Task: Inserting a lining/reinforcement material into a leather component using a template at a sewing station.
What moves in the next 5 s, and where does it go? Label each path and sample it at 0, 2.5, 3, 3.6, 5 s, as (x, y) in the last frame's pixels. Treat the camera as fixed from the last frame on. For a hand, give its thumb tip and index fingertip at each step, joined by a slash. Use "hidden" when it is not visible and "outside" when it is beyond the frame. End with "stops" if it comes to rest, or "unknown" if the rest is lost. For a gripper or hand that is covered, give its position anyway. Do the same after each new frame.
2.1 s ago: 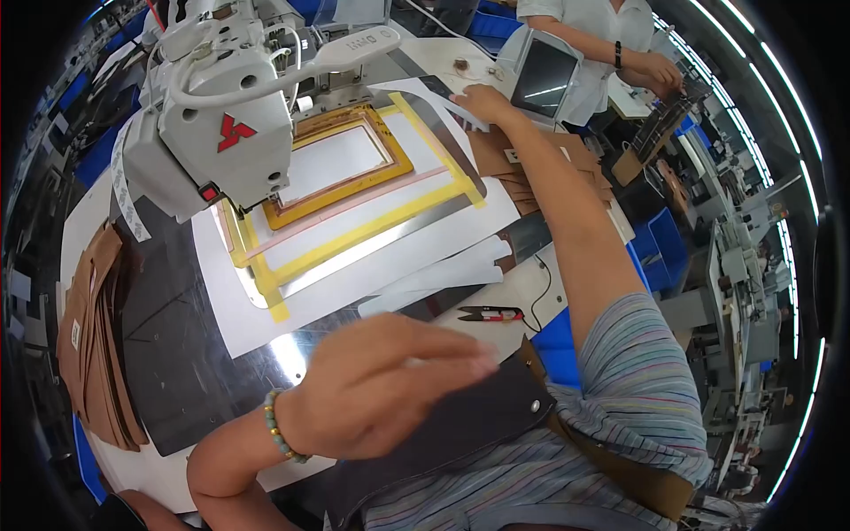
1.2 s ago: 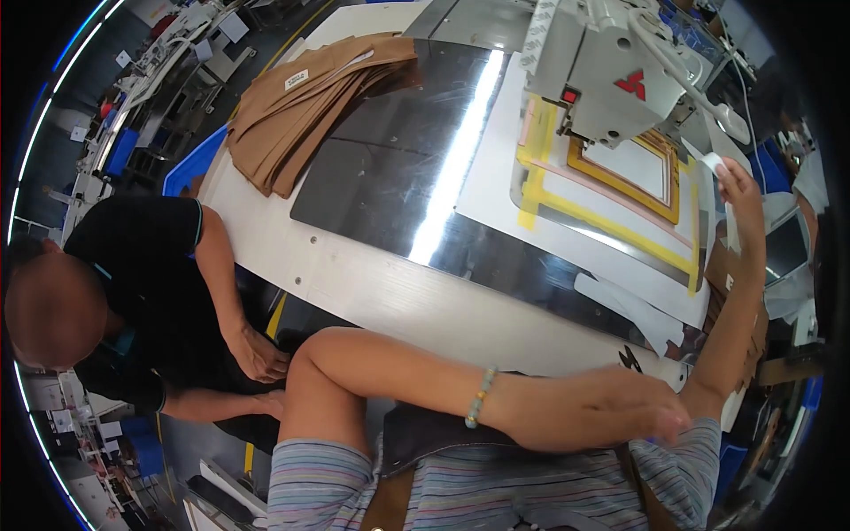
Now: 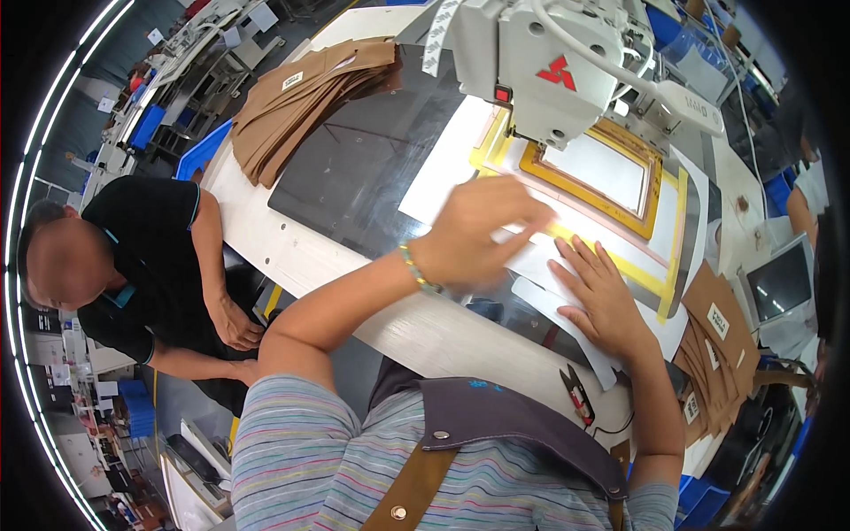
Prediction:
white reinforcement strip: hidden (581, 265) (605, 267) (614, 267) (586, 247)
translucent white strip: (564, 319) (564, 319) (612, 331) (603, 326) (583, 313)
translucent white strip: hidden (589, 351) (545, 294) (560, 290) (506, 267)
translucent white strip: hidden hidden hidden (609, 300) (591, 276)
left hand: (537, 234)/(543, 216) (408, 385)/(431, 372) (544, 367)/(590, 366) (536, 320)/(583, 280) (583, 264)/(598, 208)
right hand: (560, 312)/(555, 266) (581, 270)/(591, 261) (613, 256)/(614, 243) (644, 324)/(657, 302) (619, 251)/(619, 256)

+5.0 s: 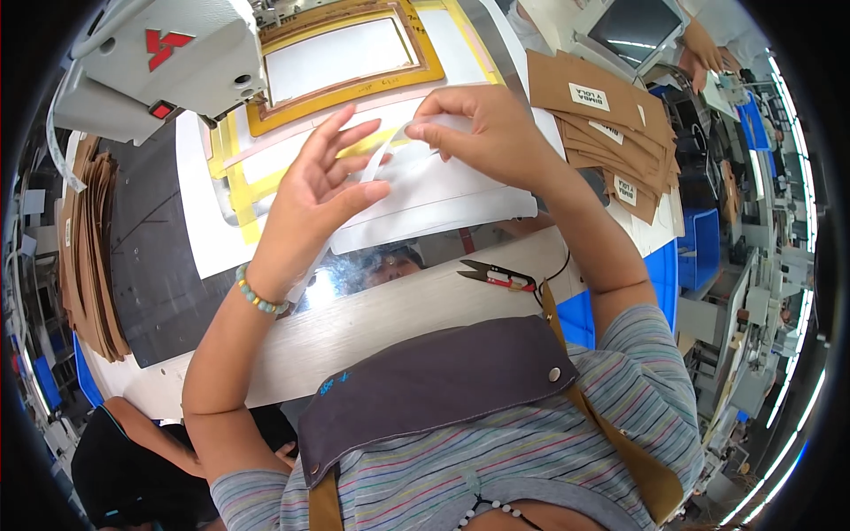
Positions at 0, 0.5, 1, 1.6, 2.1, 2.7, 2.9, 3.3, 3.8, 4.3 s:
white reinforcement strip: (388, 149) (352, 162) (339, 84) (309, 94) (347, 83) (343, 86) (343, 88) (335, 87) (335, 87) (311, 92)
left hand: (382, 184)/(357, 110) (350, 163)/(351, 164) (279, 171)/(259, 139) (288, 169)/(264, 128) (284, 167)/(260, 130) (285, 167)/(260, 129) (284, 167)/(259, 130) (285, 167)/(262, 128) stops
right hand: (415, 131)/(423, 132) (383, 136)/(382, 138) (349, 70)/(349, 71) (325, 83)/(322, 74) (401, 57)/(397, 51) (406, 64)/(398, 61) (405, 65)/(397, 67) (407, 33)/(405, 41) (379, 58)/(366, 65) (300, 79)/(282, 83)

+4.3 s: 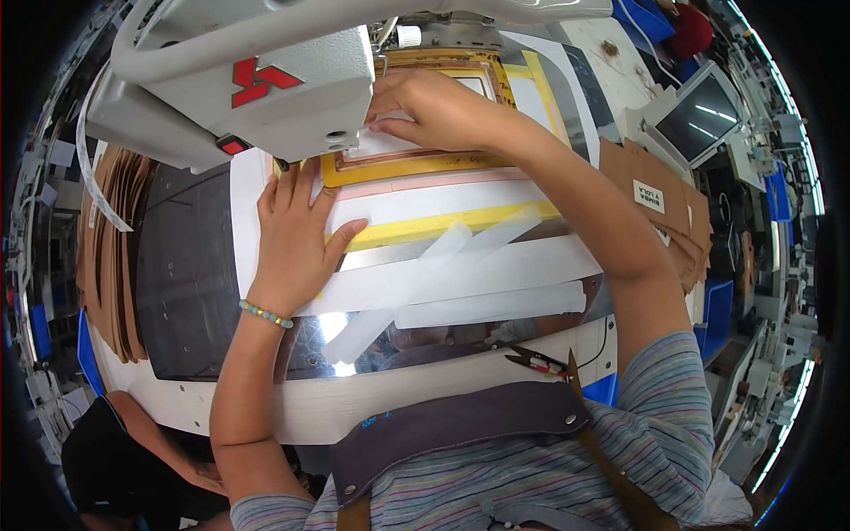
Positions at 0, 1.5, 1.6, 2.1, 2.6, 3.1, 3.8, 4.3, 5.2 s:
white reinforcement strip: (385, 141) hidden hidden (411, 141) stops
large brown leather panel: hidden (83, 244) (83, 244) (83, 244) (90, 220) (94, 207) (106, 179) (61, 230) (168, 263)
left hand: (360, 221)/(334, 169) (373, 212)/(346, 171) (374, 212)/(348, 171) (185, 195)/(164, 182) (115, 225)/(118, 222) (69, 189)/(76, 193) (78, 196)/(81, 205) (38, 198)/(37, 185) (234, 293)/(219, 277)
right hand: (383, 130)/(362, 129) (429, 122)/(409, 131) (397, 126)/(383, 133) (530, 140)/(510, 132) (575, 136)/(562, 131) (578, 136)/(566, 131) (576, 139)/(564, 133) (580, 140)/(568, 133) (334, 264)/(313, 251)

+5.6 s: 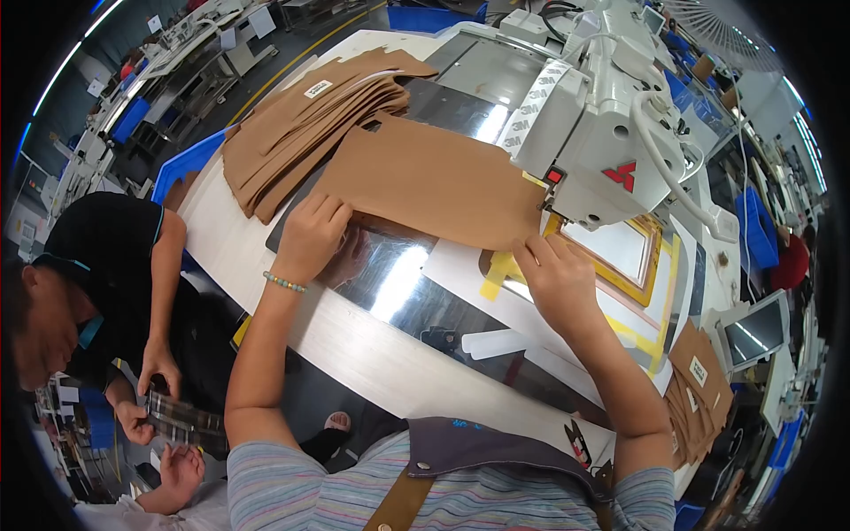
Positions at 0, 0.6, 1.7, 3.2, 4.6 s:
large brown leather panel: (432, 182) (455, 197) (601, 237) (582, 232) (583, 231)
left hand: (343, 223)/(346, 213) (340, 212)/(352, 200) (502, 239)/(523, 213) (493, 250)/(508, 218) (484, 239)/(508, 211)
right hand: (528, 268)/(524, 255) (535, 286)/(536, 281) (642, 341)/(660, 316) (648, 343)/(656, 319) (642, 342)/(662, 312)

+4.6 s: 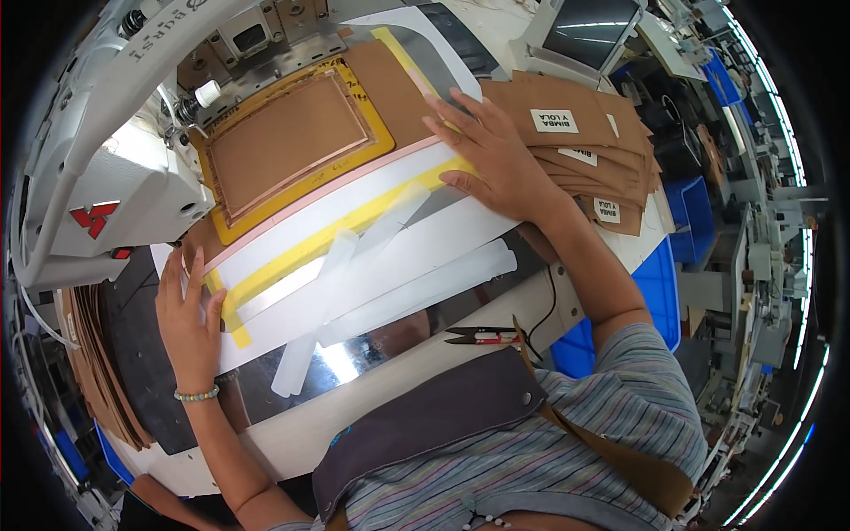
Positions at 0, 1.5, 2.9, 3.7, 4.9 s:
small brown leather piece with label: (552, 117) (527, 97) (288, 143) (296, 132) (292, 131)
left hand: (215, 289)/(198, 250) (205, 302)/(192, 272) (217, 202)/(230, 167) (184, 222)/(180, 197) (215, 189)/(221, 156)
right hand: (442, 175)/(431, 119) (542, 86)/(548, 85) (275, 154)/(262, 152) (265, 205)/(239, 217) (266, 191)/(241, 202)

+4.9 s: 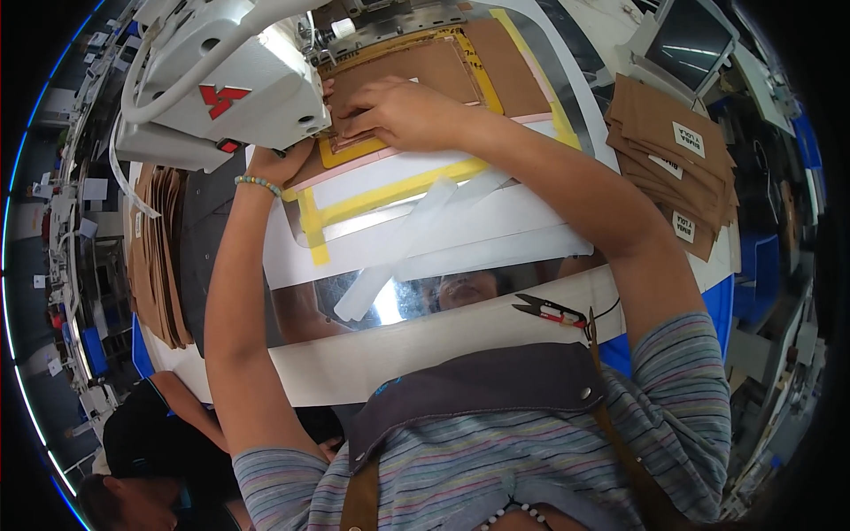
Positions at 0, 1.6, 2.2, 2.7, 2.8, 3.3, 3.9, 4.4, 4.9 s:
small brown leather piece with label: (405, 82) (408, 98) (414, 133) (418, 147) (413, 153) stops
left hand: (319, 121)/(331, 92) (300, 134)/(297, 117) (272, 178)/(279, 164) (375, 251)/(377, 227) (414, 294)/(422, 267) (463, 337)/(480, 290) stops
right hand: (371, 130)/(344, 136) (374, 115)/(345, 113) (376, 134)/(350, 130) (384, 150)/(359, 146) (393, 148)/(369, 143) (456, 152)/(435, 146) stops

